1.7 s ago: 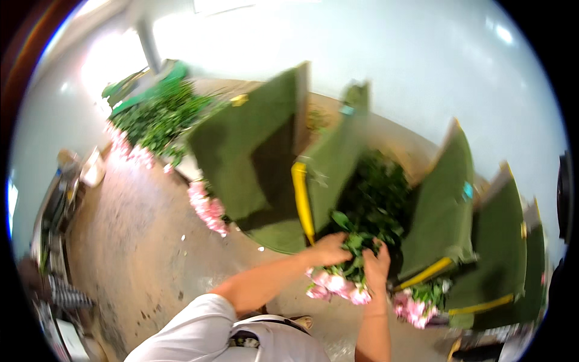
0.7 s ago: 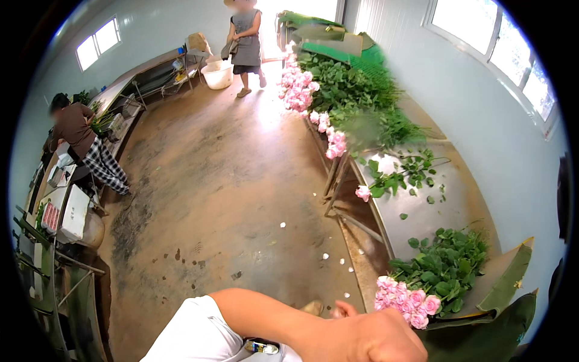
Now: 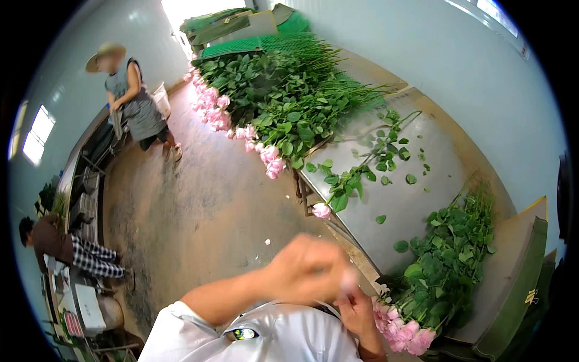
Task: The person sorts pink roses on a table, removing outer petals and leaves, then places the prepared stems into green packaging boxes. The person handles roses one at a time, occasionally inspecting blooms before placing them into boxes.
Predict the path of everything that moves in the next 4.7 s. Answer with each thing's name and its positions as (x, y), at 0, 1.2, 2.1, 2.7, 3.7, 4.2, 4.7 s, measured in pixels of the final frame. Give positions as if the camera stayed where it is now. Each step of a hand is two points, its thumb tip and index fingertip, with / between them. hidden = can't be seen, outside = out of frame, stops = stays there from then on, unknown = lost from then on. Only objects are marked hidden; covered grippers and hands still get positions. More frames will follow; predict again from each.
pink rose with leafy stem: (360, 172) (372, 169) (395, 189) (396, 188) (424, 141) (429, 151) (445, 174)
pale pink rose with loose petals: hidden (280, 97) (365, 166) (357, 157) (388, 118) (390, 124) (403, 134)
left hand: (350, 275)/(334, 280) (282, 99)/(287, 100) (350, 183)/(353, 183) (337, 166)/(340, 163) (385, 100)/(393, 105) (387, 103)/(396, 110) (401, 110)/(413, 117)
right hand: (339, 294)/(340, 284) (372, 194)/(376, 189) (380, 213)/(374, 214) (384, 209)/(380, 211) (437, 130)/(433, 128) (443, 141)/(437, 137) (459, 165)/(454, 159)

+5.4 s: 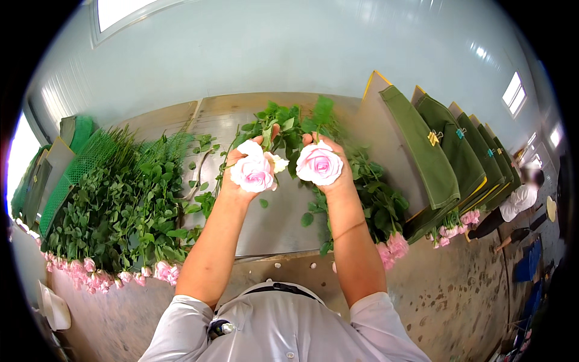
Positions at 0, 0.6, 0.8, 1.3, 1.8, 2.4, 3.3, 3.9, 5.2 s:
pink rose with leafy stem: (320, 154) (347, 203) hidden hidden hidden hidden hidden hidden hidden
pale pink rose with loose petals: (259, 158) (326, 213) (333, 222) (331, 224) hidden hidden hidden hidden hidden
pink rosebud with thin stem: hidden (220, 200) (220, 200) (220, 200) (212, 197) (211, 196) (227, 229) stops
large open pink rose: hidden hidden hidden hidden hidden hidden (175, 213) (207, 208) (247, 188)
left hand: (252, 141)/(259, 137) (326, 233)/(321, 215) (326, 239)/(322, 228) (322, 244)/(321, 230) (206, 243)/(200, 228) (158, 229)/(147, 214) (147, 224)/(149, 216) (188, 215)/(191, 210) (241, 209)/(245, 207)
right hand: (321, 134)/(315, 135) (348, 224)/(351, 210) (340, 236)/(345, 222) (388, 222)/(392, 207) (351, 212)/(354, 203) (234, 215)/(233, 218) (180, 218)/(181, 216) (210, 221)/(213, 219) (260, 200)/(260, 204)

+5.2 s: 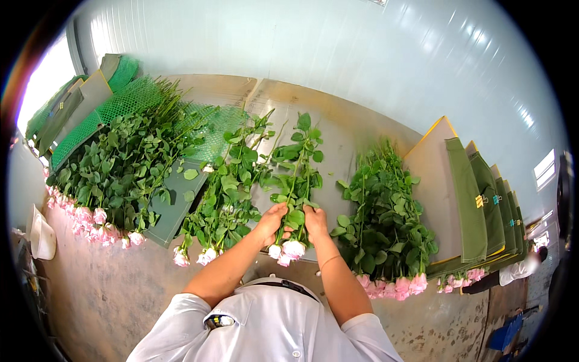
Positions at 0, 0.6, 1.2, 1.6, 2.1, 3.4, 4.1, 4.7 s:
large open pink rose: (297, 190) (319, 182) (363, 143) (338, 158) (331, 161) (312, 173) (324, 171) (330, 172)
small pink rose: (288, 195) (303, 183) (349, 130) (319, 153) (314, 181) (300, 196) (311, 194) (317, 197)
left hand: (286, 210)/(289, 208) (293, 171)/(296, 162) (246, 235)/(244, 225) (286, 169)/(295, 175) (324, 145)/(339, 147) (306, 152)/(320, 155) (319, 153)/(336, 159) (331, 156)/(340, 162)
right hand: (306, 206)/(302, 209) (316, 165)/(312, 169) (345, 139)/(347, 136) (340, 132)/(323, 134) (335, 121)/(328, 127) (374, 209)/(376, 201) (345, 209)/(350, 201) (356, 209)/(357, 203)

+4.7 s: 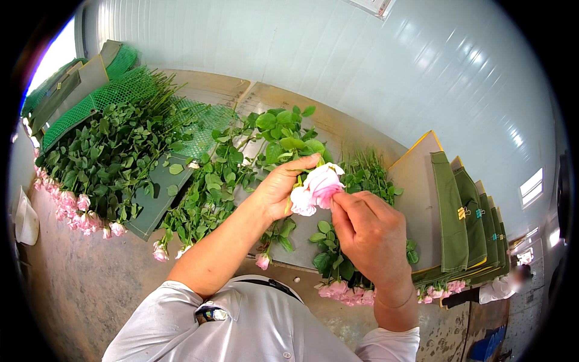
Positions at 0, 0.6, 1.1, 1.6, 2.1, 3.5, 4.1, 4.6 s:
large open pink rose: (315, 170) (300, 167) (301, 171) (318, 182) (326, 190) (306, 178) (292, 176) (285, 169)
small pink rose: (300, 194) (285, 190) (288, 196) (304, 202) (311, 208) (295, 200) (280, 199) (275, 194)
left hand: (317, 155)/(325, 161) (291, 145)/(304, 149) (292, 150)/(305, 152) (311, 166)/(323, 164) (324, 170)/(331, 176) (296, 164)/(309, 159) (285, 156)/(296, 163) (276, 152)/(285, 152)
right hand: (339, 206)/(340, 199) (288, 284)/(292, 282) (311, 239)/(311, 238) (337, 222)/(341, 217) (345, 223)/(345, 222) (326, 213)/(332, 203) (310, 205)/(314, 197) (262, 257)/(270, 258)

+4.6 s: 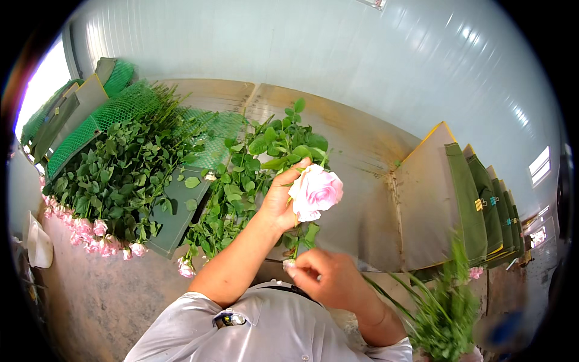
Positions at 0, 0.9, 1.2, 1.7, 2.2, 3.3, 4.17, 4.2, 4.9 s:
pink rosebud with thin stem: (299, 240) (299, 240) (299, 240) (299, 240) (299, 240) (299, 240) (304, 207) (305, 207) (306, 198)
large open pink rose: (312, 179) (337, 195) (321, 194) (301, 183) (317, 214) (333, 220) (379, 189) (380, 189) (374, 199)
small pink rose: (304, 205) (334, 221) (322, 222) (305, 214) (304, 219) (324, 219) (379, 175) (379, 175) (371, 187)
left hand: (301, 163)/(311, 162) (332, 180)/(339, 182) (311, 177)/(320, 174) (289, 167)/(303, 168) (307, 246)/(308, 249) (311, 254)/(313, 256) (298, 253)/(292, 236) (298, 254)/(293, 236) (299, 227)/(304, 228)
right hand: (298, 270)/(305, 269) (360, 227)/(361, 224) (366, 248)/(364, 244) (334, 234)/(336, 241) (321, 217)/(313, 217) (340, 228)/(336, 229) (389, 173)/(379, 162) (390, 173)/(379, 161) (382, 179)/(374, 175)

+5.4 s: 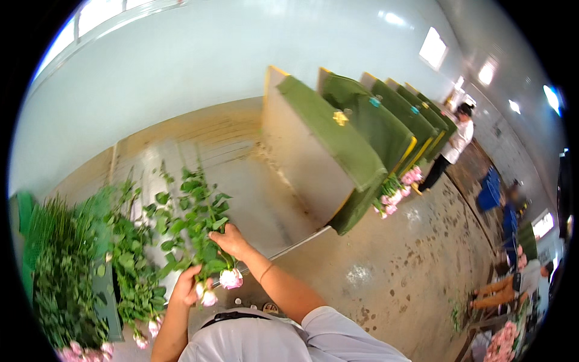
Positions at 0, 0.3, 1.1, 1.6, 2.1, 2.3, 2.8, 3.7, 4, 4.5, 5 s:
pink rosebud with thin stem: (181, 240) (178, 228) (221, 214) (165, 238) (145, 241) (160, 241) (121, 253) stops
large open pink rose: (213, 231) (273, 213) (283, 206) (241, 211) stops
small pink rose: (199, 240) (183, 224) (230, 210) (153, 243) (137, 246) (154, 245) (119, 260) stops
open pale pink rose: (136, 271) (136, 271) (136, 271) (136, 271) (136, 271) (131, 271) (149, 262) (169, 231) (177, 237) (149, 244) (146, 235)
full pink rose: (146, 268) (146, 268) (146, 268) (146, 268) (146, 268) (144, 268) (155, 268) (156, 269) (147, 275) (160, 256) (142, 241)
left hand: (197, 267)/(207, 264) (172, 263)/(175, 253) (211, 264)/(208, 252) (200, 270)/(203, 265) (182, 279)/(179, 273) (164, 303)/(154, 294) (164, 278)/(159, 268) (148, 263)/(149, 264) (134, 259)/(140, 256) (120, 239)/(138, 239) (115, 238)/(111, 224)
right hand: (212, 232)/(213, 232) (260, 225)/(256, 225) (272, 217)/(275, 214) (205, 255)/(203, 251) (190, 252)/(189, 249) (204, 250)/(203, 248) (164, 263)/(167, 264) (170, 236)/(169, 230) (176, 238)/(176, 234) (131, 229)/(132, 230) (123, 220)/(121, 224)

